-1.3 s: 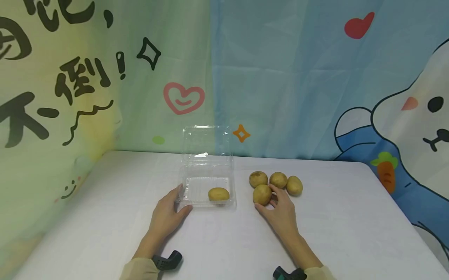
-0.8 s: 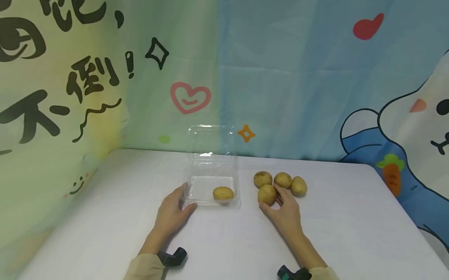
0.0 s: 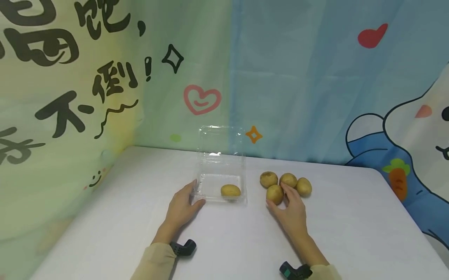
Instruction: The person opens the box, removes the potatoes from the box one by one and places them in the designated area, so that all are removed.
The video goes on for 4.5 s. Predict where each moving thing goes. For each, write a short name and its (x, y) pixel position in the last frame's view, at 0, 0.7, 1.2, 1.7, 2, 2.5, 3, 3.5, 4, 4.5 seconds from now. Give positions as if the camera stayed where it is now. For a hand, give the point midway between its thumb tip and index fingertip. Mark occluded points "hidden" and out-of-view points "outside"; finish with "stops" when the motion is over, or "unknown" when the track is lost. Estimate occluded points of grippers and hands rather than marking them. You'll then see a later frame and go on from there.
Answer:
yellow potato: (230, 191) (230, 191) (230, 191) (228, 188) (227, 185) (226, 186) (223, 186) (223, 187) (222, 185) (227, 178)
right hand: (278, 190) (255, 177) (237, 182) (231, 185) (228, 184) (229, 184) (226, 183) (226, 184) (225, 182) (230, 177)

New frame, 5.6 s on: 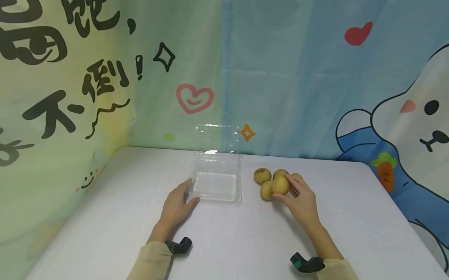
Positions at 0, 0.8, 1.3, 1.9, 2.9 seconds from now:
yellow potato: (281, 187) (286, 197) (285, 197) stops
right hand: (283, 184) (288, 193) stops

